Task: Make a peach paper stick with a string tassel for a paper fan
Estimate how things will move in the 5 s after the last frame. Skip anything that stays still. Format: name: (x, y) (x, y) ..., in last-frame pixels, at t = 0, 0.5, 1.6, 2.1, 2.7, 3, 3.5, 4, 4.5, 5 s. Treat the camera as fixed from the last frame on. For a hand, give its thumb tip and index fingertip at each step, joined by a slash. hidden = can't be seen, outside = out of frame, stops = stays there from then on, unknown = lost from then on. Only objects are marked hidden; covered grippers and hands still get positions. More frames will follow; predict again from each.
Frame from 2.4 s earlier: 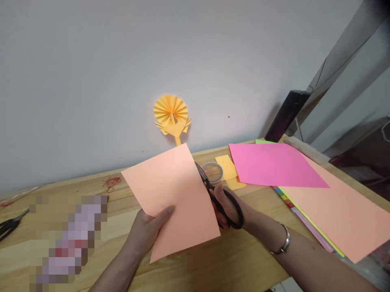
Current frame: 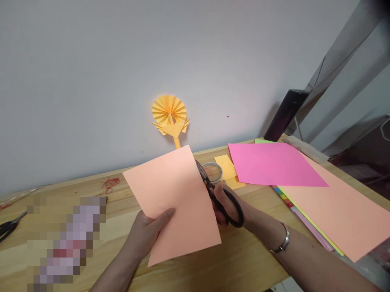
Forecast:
right hand: (215, 183)/(223, 222) (218, 183)/(222, 222) (219, 184)/(219, 216) (219, 182)/(219, 216) (217, 183)/(222, 220) (216, 182)/(219, 215) (219, 181)/(217, 214) (219, 181)/(218, 212) (218, 180)/(216, 208) (221, 180)/(216, 209)

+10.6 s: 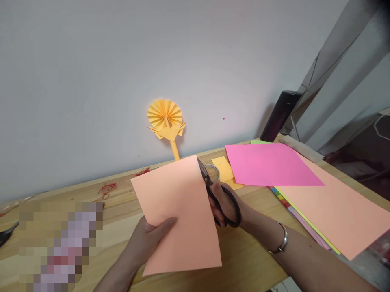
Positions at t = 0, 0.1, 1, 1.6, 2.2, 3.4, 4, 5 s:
black scissors with large loop handles: (216, 196) (216, 196) (216, 196) (216, 195) hidden (217, 195) (218, 196) (221, 188)

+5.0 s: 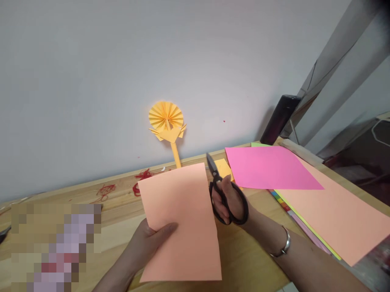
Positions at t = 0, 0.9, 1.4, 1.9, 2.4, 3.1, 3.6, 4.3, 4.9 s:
peach paper sheet: (181, 222) (133, 190) (151, 189) (173, 196) (188, 207) (161, 198) (167, 195) (153, 195) (148, 196)
peach paper sheet: hidden hidden hidden hidden hidden (209, 206) (237, 214) (241, 199) (238, 204)
black scissors with large loop handles: (222, 191) (201, 250) (188, 257) stops
left hand: (178, 219)/(177, 216) (140, 203)/(143, 196) (151, 204)/(154, 199) (140, 201)/(150, 193) (152, 206)/(157, 194) (143, 200)/(147, 193) (142, 201)/(146, 193) (135, 200)/(137, 190) (129, 201)/(132, 190)
right hand: (229, 174)/(220, 201) (215, 246)/(216, 241) (180, 235)/(184, 213) (199, 205)/(201, 207) (212, 198)/(221, 200) (227, 191)/(241, 201) (260, 222)/(267, 228) (260, 216)/(270, 217) (220, 198)/(217, 200)

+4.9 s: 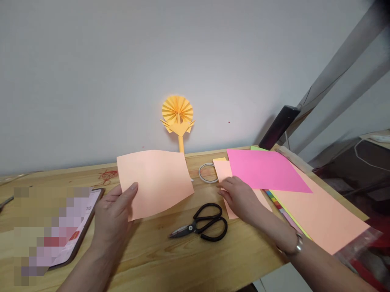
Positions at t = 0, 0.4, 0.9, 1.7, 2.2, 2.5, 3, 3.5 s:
peach paper sheet: (156, 182) (153, 188) (183, 194) (191, 204) (190, 211) stops
thin white tape roll: (209, 173) (199, 169) (206, 168) (217, 167) stops
left hand: (140, 183)/(141, 175) (121, 193)/(120, 186) (154, 192)/(159, 186) (159, 190)/(159, 182) unknown
right hand: (221, 190)/(218, 192) (202, 175)/(201, 179) (217, 166)/(212, 164) (156, 243)/(164, 196) unknown

